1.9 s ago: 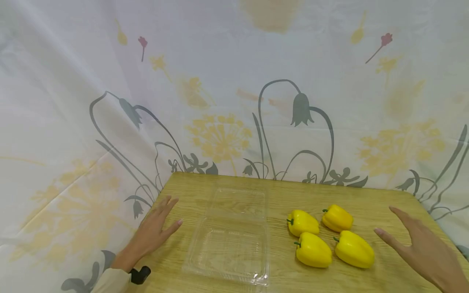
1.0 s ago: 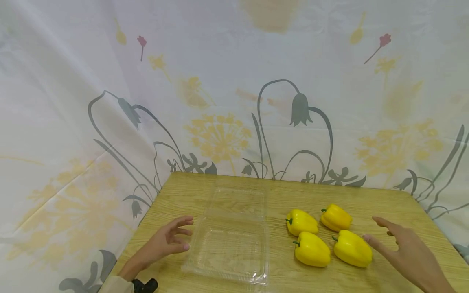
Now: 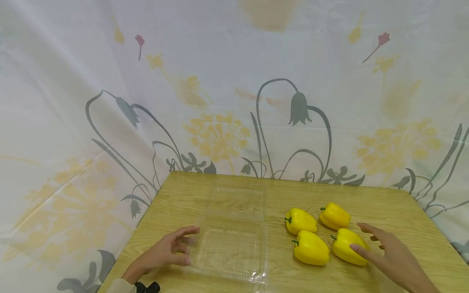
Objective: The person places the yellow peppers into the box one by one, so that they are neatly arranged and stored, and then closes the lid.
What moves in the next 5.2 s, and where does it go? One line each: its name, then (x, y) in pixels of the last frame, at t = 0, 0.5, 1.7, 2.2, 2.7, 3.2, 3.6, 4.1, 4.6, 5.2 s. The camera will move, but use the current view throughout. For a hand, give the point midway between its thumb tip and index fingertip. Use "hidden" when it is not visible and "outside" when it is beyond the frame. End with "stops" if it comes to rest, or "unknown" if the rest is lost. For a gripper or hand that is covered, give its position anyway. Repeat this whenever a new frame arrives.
yellow bell pepper: (351, 247) (351, 247) (351, 236) (341, 230) (330, 225) (317, 221) (304, 219) (286, 219) (270, 220) (252, 223)
right hand: (354, 233) (346, 240) (346, 232) (338, 225) (326, 220) (313, 217) (299, 216) (282, 217) (267, 218) (249, 220)

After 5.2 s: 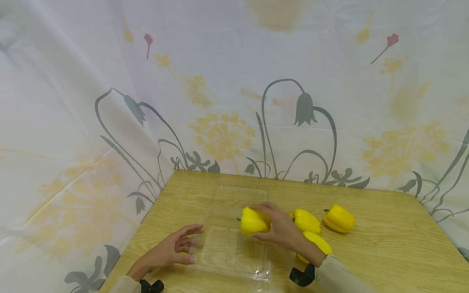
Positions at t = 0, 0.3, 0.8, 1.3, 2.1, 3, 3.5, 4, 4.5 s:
yellow bell pepper: (256, 222) (247, 223) (233, 224) (220, 225) stops
right hand: (252, 220) (244, 220) (229, 221) (219, 225) (218, 226) (220, 226) (227, 219) (249, 211) (275, 211)

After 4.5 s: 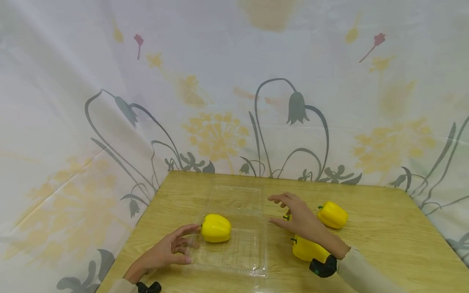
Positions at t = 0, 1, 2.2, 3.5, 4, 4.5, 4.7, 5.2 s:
yellow bell pepper: (309, 248) (309, 248) (309, 246) (307, 243) (304, 238) (296, 232) (290, 229) (277, 226)
right hand: (270, 209) (305, 224) (308, 242) (307, 239) (304, 235) (296, 229) (290, 226) (277, 222)

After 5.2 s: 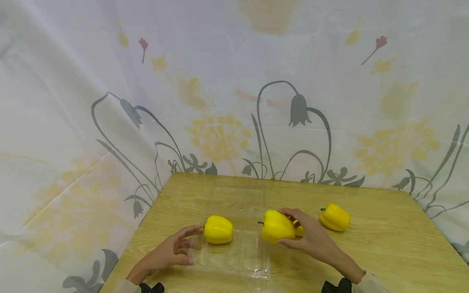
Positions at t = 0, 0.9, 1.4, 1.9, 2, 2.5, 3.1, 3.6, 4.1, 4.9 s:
yellow bell pepper: (278, 227) (249, 234) (235, 239) (222, 246) (220, 247) (213, 249) stops
right hand: (279, 224) (248, 231) (235, 236) (223, 244) (221, 245) (215, 247) (214, 249) (216, 249) (219, 245) (249, 217)

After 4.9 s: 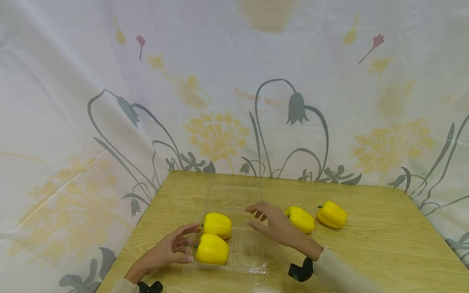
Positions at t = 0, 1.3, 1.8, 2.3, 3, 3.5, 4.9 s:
yellow bell pepper: (332, 215) (332, 215) (333, 214) (332, 214) (332, 213) (335, 211) (324, 205)
right hand: (247, 215) (324, 201) (330, 208) (329, 209) (329, 209) (331, 207) (321, 201)

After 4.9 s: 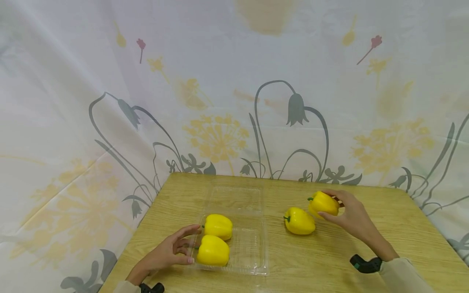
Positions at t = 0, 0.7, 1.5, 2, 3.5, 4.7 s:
yellow bell pepper: (324, 205) (314, 204) (296, 208) (283, 213) (251, 226) (247, 230)
right hand: (321, 201) (310, 202) (293, 206) (280, 210) (247, 222) (243, 228)

